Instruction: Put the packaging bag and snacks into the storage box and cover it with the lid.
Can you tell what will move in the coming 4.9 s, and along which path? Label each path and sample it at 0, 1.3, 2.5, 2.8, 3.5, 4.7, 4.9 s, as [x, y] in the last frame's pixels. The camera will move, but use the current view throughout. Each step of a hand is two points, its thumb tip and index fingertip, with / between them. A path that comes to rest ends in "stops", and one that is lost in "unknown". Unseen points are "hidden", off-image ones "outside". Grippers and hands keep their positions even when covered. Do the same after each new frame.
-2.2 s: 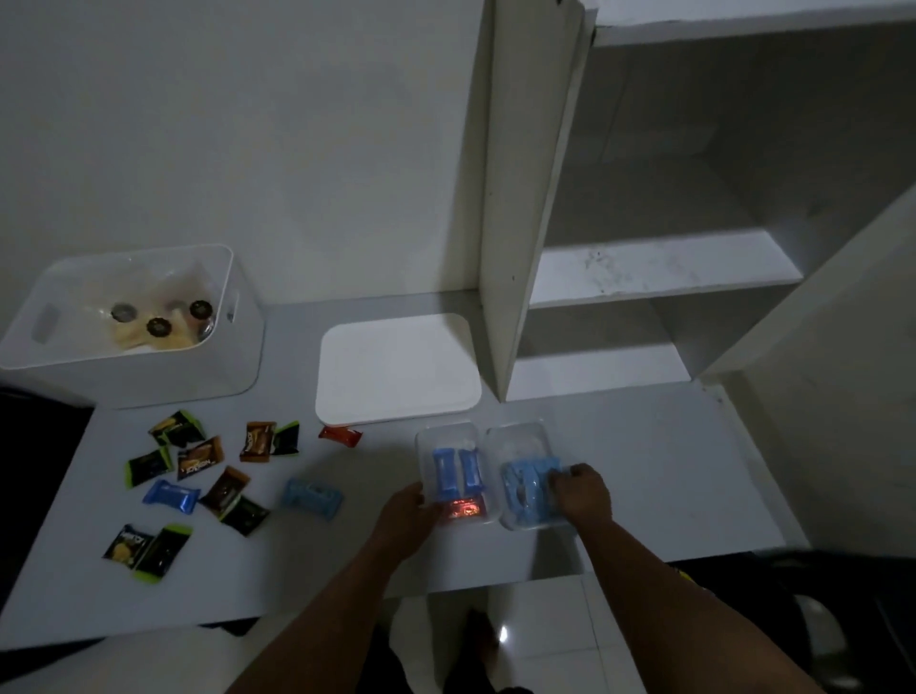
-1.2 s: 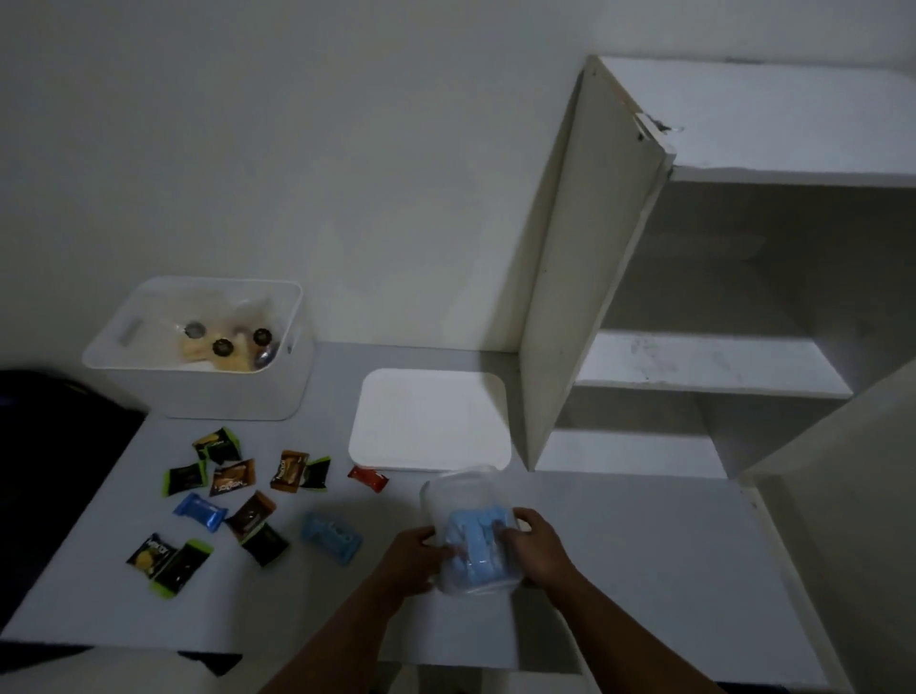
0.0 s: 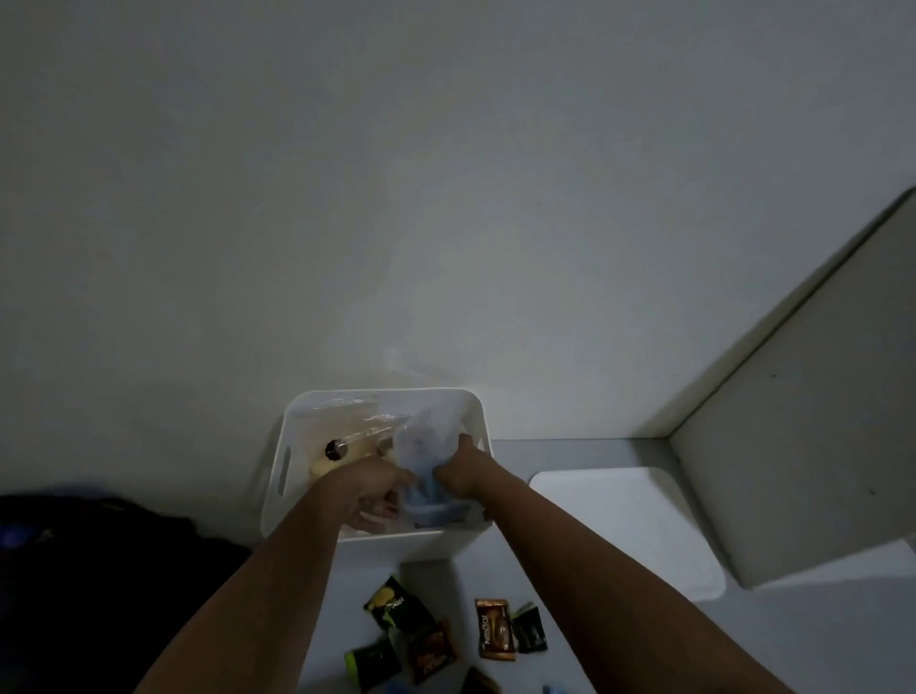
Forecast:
clear tub of light blue packets: [429, 465] [443, 498] stops
large bunch of assorted snack packets: [495, 644] [495, 644] outside [470, 690] [470, 692] [357, 450] [351, 479]
left hand: [419, 487]/[409, 495] outside/[415, 658] outside/[444, 670] outside outside [342, 460]/[327, 462] [329, 475]/[319, 473]
right hand: [423, 474]/[453, 449] [587, 624]/[587, 607] outside/[479, 652] outside/[499, 679] [496, 689]/[492, 662] [368, 461]/[382, 460] [359, 486]/[376, 483]

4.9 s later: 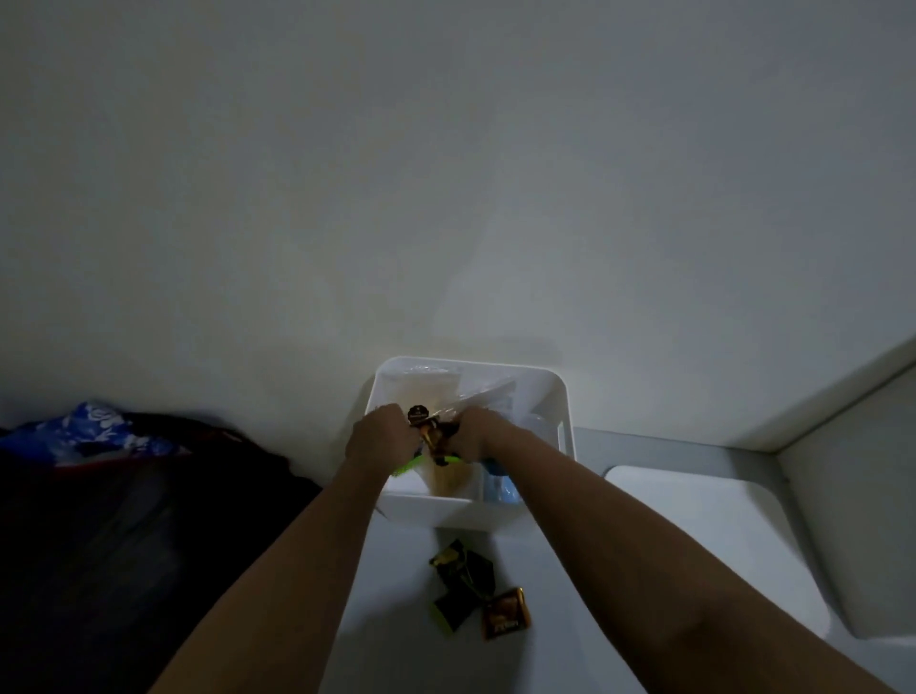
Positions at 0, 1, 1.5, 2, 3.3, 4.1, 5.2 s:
large bunch of assorted snack packets: [431, 439] [443, 480] [443, 480] [443, 480] [443, 480] [443, 480] hidden
small bunch of green-black and brown snack packets: [474, 591] [474, 591] [480, 587] [467, 586] hidden [469, 467] hidden
white rectangular lid: [716, 541] [716, 541] [716, 541] [716, 541] [716, 541] [705, 552] [470, 421]
left hand: [411, 432]/[403, 429] [430, 471]/[429, 481] [478, 631]/[468, 557] [460, 601]/[461, 565] [503, 438]/[502, 427] [658, 554]/[625, 540] [388, 427]/[365, 404]
right hand: [437, 447]/[452, 447] [486, 434]/[478, 424] [497, 627]/[504, 576] [468, 602]/[474, 581] [551, 436]/[551, 436] [781, 576]/[809, 574] [572, 451]/[568, 434]

